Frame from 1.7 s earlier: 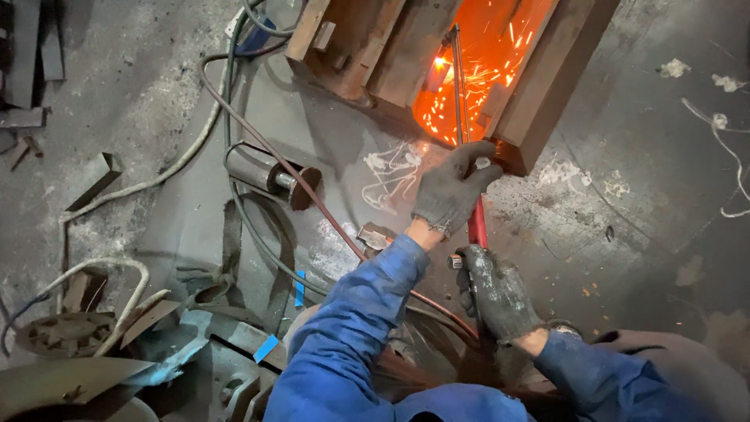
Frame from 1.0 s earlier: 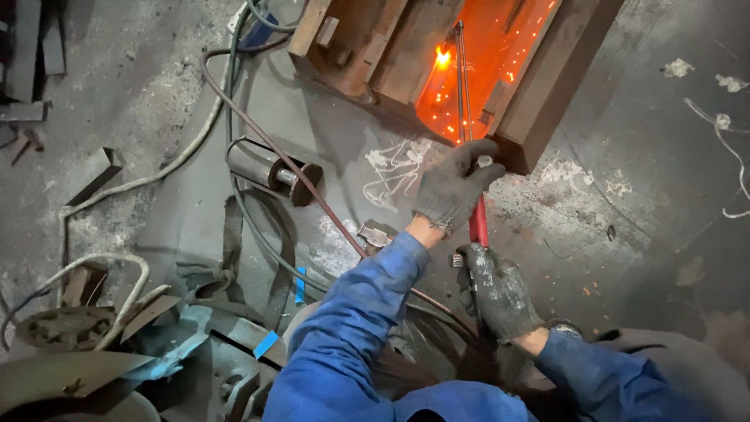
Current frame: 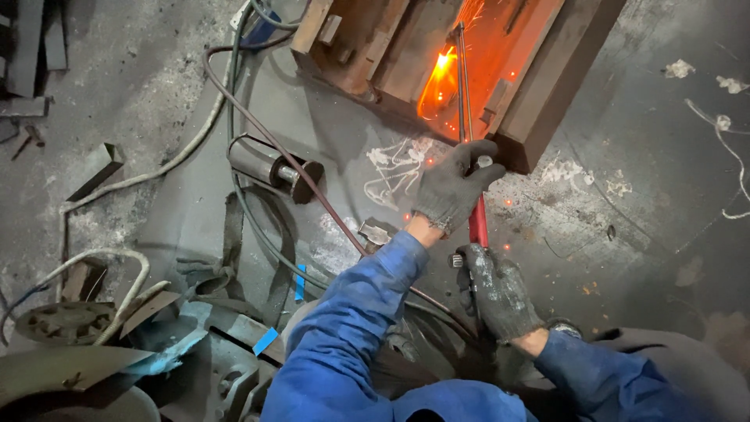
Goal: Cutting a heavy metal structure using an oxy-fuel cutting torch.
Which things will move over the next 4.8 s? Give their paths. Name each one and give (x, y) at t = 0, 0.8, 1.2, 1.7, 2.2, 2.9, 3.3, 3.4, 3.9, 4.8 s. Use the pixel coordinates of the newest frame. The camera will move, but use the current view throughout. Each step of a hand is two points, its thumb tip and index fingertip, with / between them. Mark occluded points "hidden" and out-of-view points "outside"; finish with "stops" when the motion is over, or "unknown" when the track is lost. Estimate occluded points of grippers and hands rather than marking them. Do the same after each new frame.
left hand: (499, 171)/(491, 149) (498, 173)/(492, 154) (497, 175)/(489, 153) (498, 176)/(489, 155) (496, 179)/(487, 156) (495, 180)/(487, 158) stops

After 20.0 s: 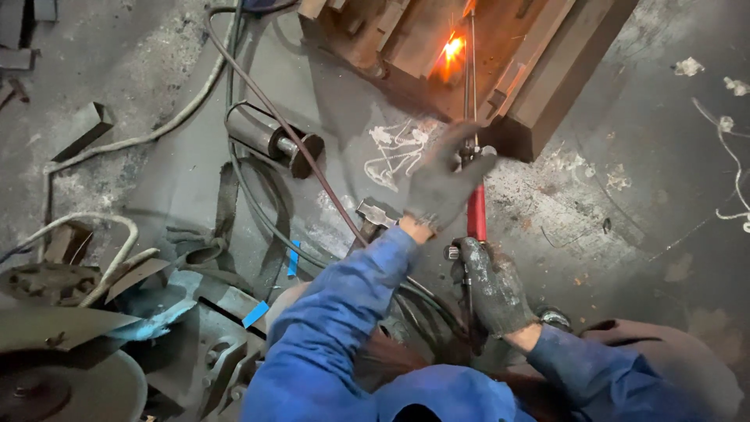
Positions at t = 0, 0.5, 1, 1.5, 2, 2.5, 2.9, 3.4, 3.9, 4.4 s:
left hand: (486, 159)/(473, 130) (463, 176)/(472, 169) (460, 164)/(462, 145) (496, 168)/(494, 136) (497, 168)/(492, 140) (496, 169)/(490, 141) (496, 172)/(488, 144) (495, 174)/(487, 145) stops
right hand: (468, 245)/(453, 259) (468, 247)/(453, 254) (467, 247)/(453, 258) (467, 247)/(455, 259) (467, 246)/(453, 257) (466, 250)/(453, 258) (465, 252)/(452, 258) (465, 255)/(452, 260) stops

